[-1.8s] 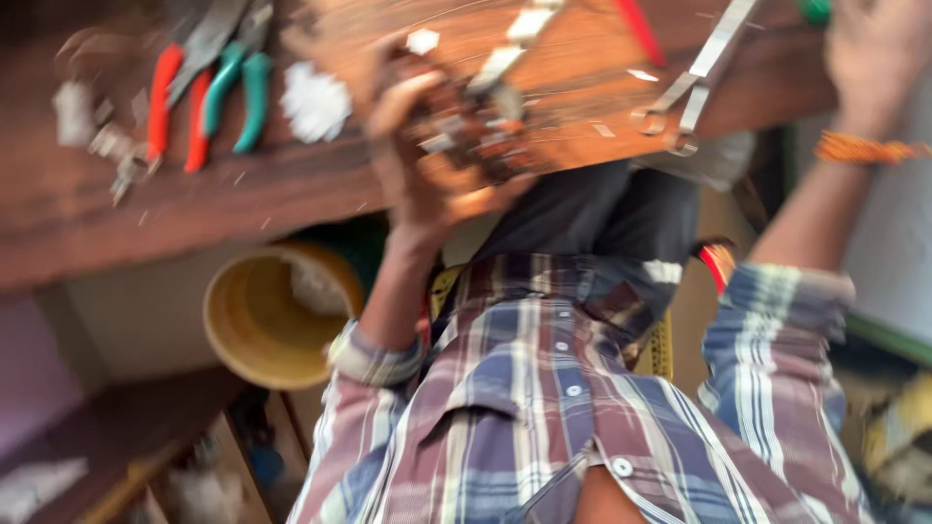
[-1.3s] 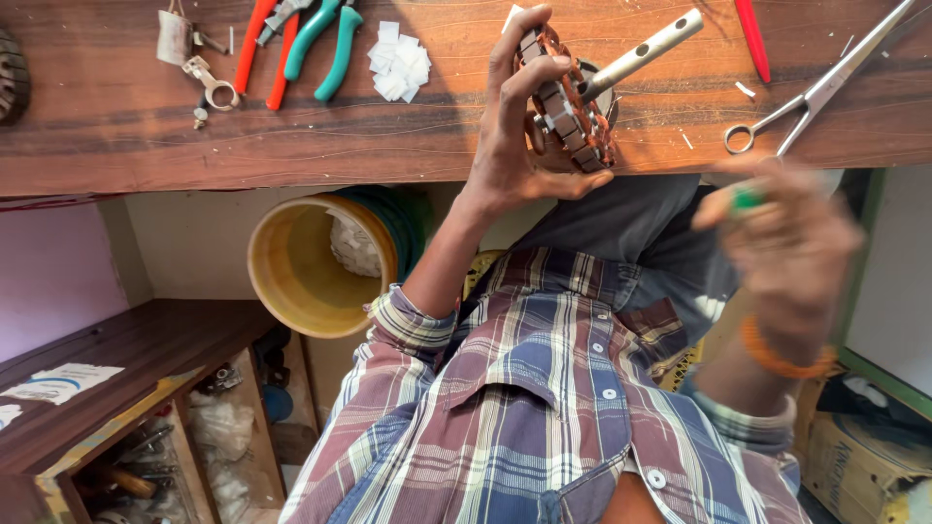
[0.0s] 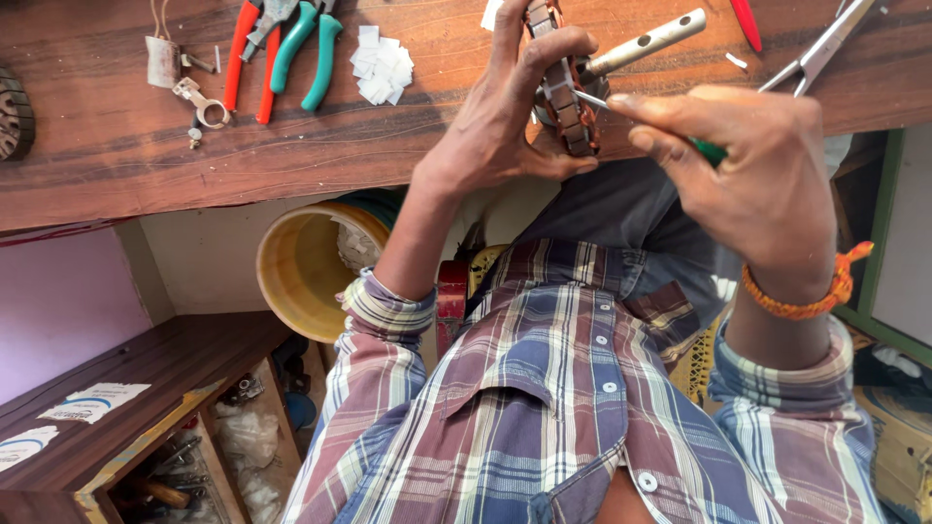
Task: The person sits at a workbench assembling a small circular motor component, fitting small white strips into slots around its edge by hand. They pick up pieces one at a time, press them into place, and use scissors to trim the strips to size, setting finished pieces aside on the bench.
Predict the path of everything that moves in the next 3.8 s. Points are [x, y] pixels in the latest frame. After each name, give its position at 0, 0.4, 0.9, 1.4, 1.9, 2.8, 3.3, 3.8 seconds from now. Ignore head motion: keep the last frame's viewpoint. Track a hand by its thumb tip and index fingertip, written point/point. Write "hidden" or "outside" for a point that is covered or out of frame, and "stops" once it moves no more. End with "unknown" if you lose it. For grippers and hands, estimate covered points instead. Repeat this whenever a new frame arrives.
copper-wound motor stator with shaft: [562, 79] [573, 91] [565, 87] [572, 55] [569, 49] [576, 43] [579, 38] [583, 35]
green-handled screwdriver: [684, 140] [689, 140] [668, 150] [626, 121] [653, 134] [634, 125] [635, 123] [732, 150]
left hand: [586, 161]/[577, 43] [574, 162]/[584, 53] [566, 146]/[567, 40] [614, 108]/outside [589, 119]/outside [591, 121]/outside [605, 123]/outside [600, 113]/outside
right hand: [633, 131]/[620, 86] [646, 127]/[633, 87] [633, 133]/[625, 99] [603, 135]/[602, 82] [638, 116]/[639, 85] [621, 114]/[633, 81] [620, 113]/[633, 84] [705, 108]/[708, 78]

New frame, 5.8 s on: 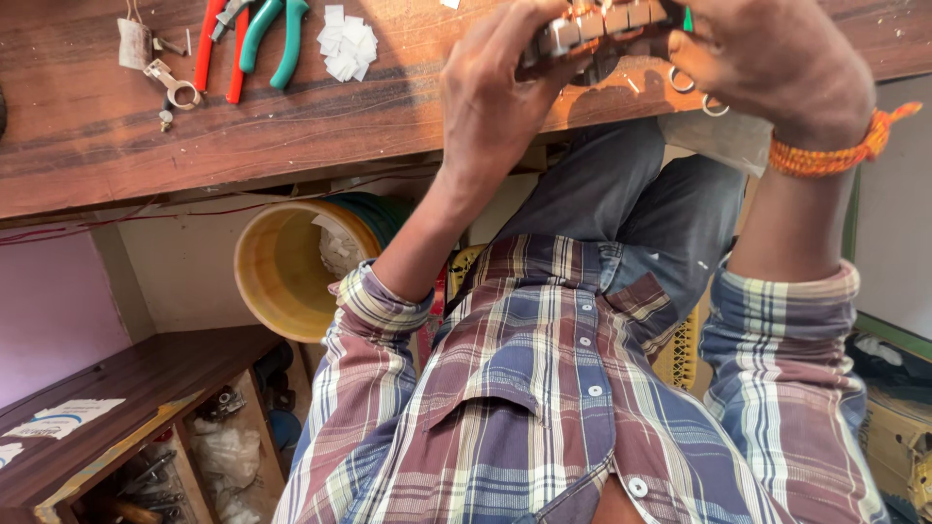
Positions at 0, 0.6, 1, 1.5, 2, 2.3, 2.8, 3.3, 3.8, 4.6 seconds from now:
copper-wound motor stator with shaft: [600, 29] [601, 56] [621, 13] outside outside outside outside [594, 2] [602, 1] [584, 26]
left hand: [583, 59]/[558, 12] [608, 84]/outside [612, 52]/outside [605, 26]/outside [580, 65]/outside [606, 57]/outside [578, 18]/outside [560, 52]/[577, 44] [553, 57]/[576, 29] [557, 59]/outside

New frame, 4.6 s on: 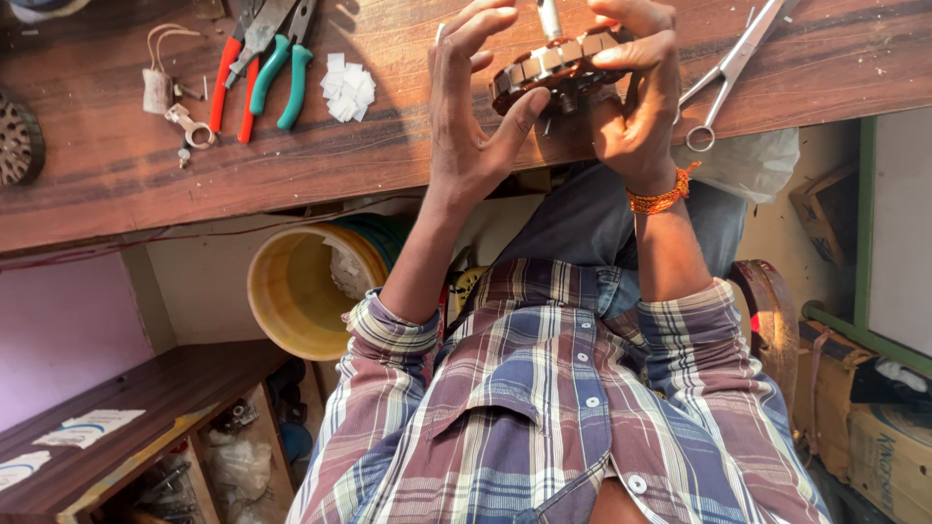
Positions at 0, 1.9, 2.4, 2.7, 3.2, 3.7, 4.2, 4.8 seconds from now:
copper-wound motor stator with shaft: [561, 73] [592, 25] stops
steel scissors: [737, 61] [737, 61] [737, 61] [737, 61] [737, 61] [726, 72] [739, 67] [642, 211]
small white paper strip: hidden hidden hidden hidden hidden [492, 180] [536, 195] [602, 181]
left hand: [548, 95]/[507, 29] [469, 46]/[462, 27] unknown
right hand: [593, 77]/[607, 55] [734, 168]/[741, 139] [779, 146]/[763, 101] [770, 157]/[751, 117] [720, 164]/[697, 118] [703, 142]/[712, 133] [732, 137]/[794, 83] [610, 299]/[604, 256]

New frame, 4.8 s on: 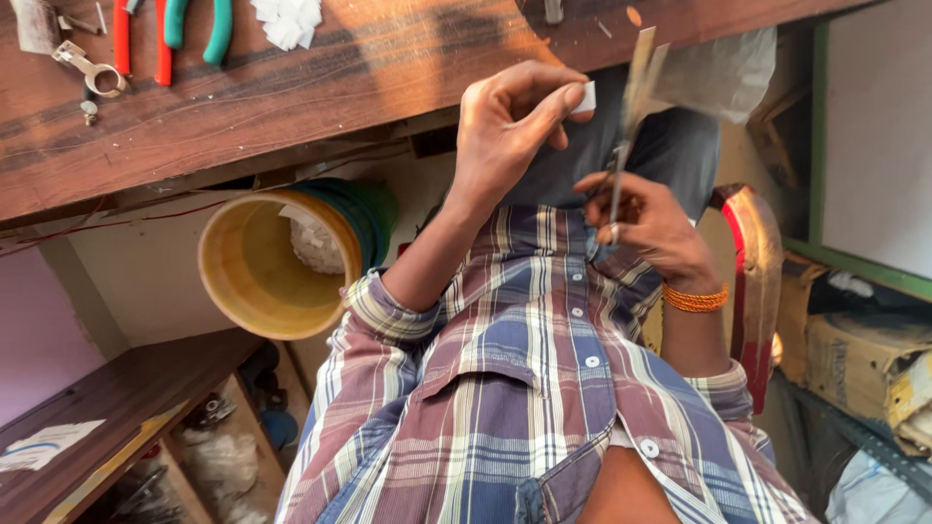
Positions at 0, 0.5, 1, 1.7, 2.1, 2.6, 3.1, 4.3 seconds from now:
steel scissors: [629, 124] [591, 159] [614, 153] [578, 176] [576, 174] [577, 164] [616, 149] outside
small white paper strip: [582, 98] [582, 112] [575, 88] [570, 120] [573, 118] [572, 111] [584, 105] [575, 146]
left hand: [573, 93]/[580, 84] [578, 106]/[580, 105] [560, 88]/[567, 86] [559, 113]/[565, 106] [564, 110]/[569, 105] [566, 102]/[569, 100] [573, 92]/[581, 87] [565, 146]/[569, 141]
right hand: [597, 232]/[586, 189] [574, 263]/[554, 214] [591, 262]/[575, 219] [567, 278]/[544, 213] [567, 279]/[541, 212] [564, 271]/[548, 217] [605, 241]/[595, 207] [580, 151]/[586, 141]

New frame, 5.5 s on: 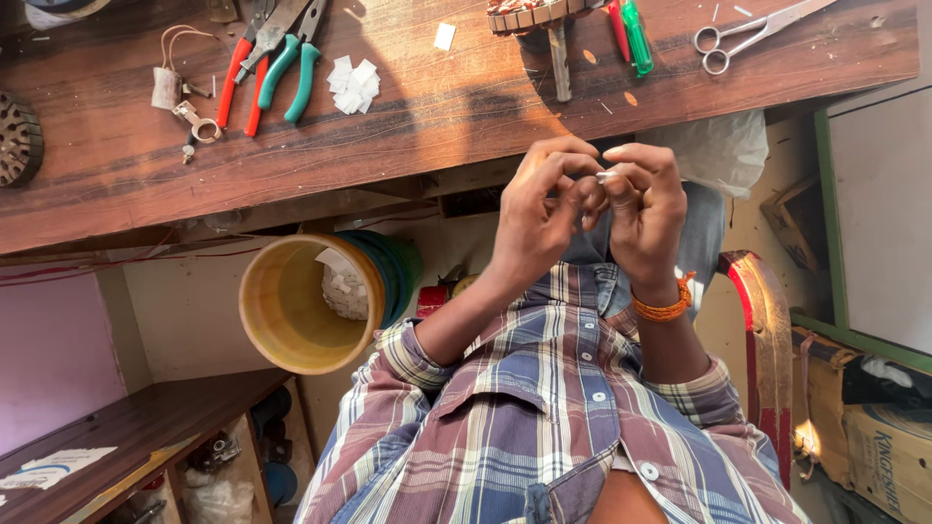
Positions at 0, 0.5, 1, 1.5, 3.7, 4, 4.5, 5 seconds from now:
copper-wound motor stator with shaft: [542, 12] [542, 12] [542, 12] [542, 12] hidden [557, 12] [577, 13] outside
small white paper strip: [604, 176] [584, 170] [593, 204] [587, 194] [647, 136] [568, 52] [587, 55] [620, 19]
left hand: [587, 181]/[591, 169] [571, 189]/[574, 169] [579, 207]/[587, 199] [577, 196]/[576, 189] unknown
right hand: [604, 181]/[611, 159] [586, 180]/[594, 164] [588, 211]/[596, 205] [590, 191]/[600, 186] [652, 137]/[668, 129] [580, 56]/[589, 47] [593, 55]/[604, 55] [627, 13]/[639, 14]

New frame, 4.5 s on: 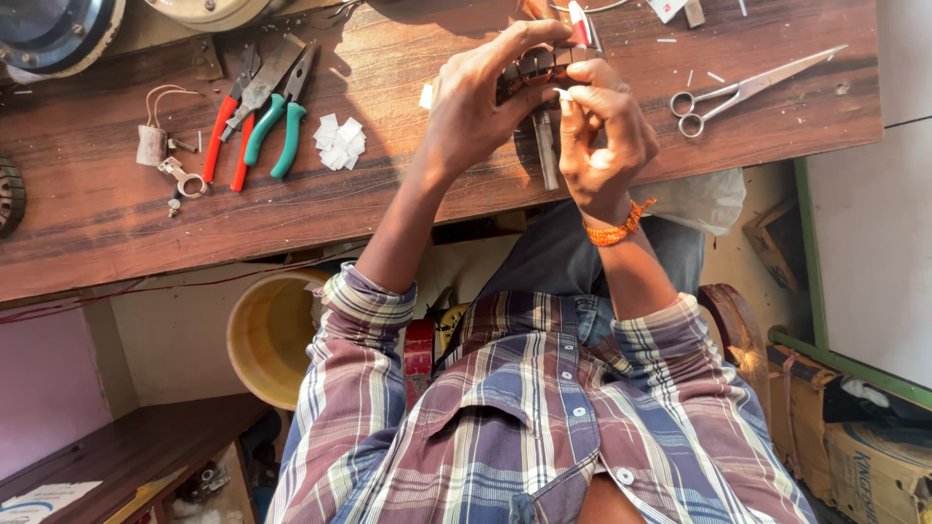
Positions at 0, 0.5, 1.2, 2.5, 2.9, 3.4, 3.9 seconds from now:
copper-wound motor stator with shaft: [545, 70] [554, 52] [557, 47] [563, 54] [563, 66] [562, 124] [561, 125]
small white paper strip: [562, 93] [591, 62] [572, 45] [571, 58] [575, 84] hidden hidden
left hand: [556, 89]/[561, 23] [564, 59]/[570, 8] [563, 64]/[560, 13] [567, 70]/[568, 22] [567, 93]/[575, 48] [574, 160]/[554, 113] [561, 154]/[537, 133]
right hand: [568, 93]/[578, 93] [597, 56]/[609, 58] [599, 50]/[590, 40] [589, 91]/[578, 74] [579, 95]/[586, 77] [580, 155]/[584, 107] [560, 157]/[571, 118]

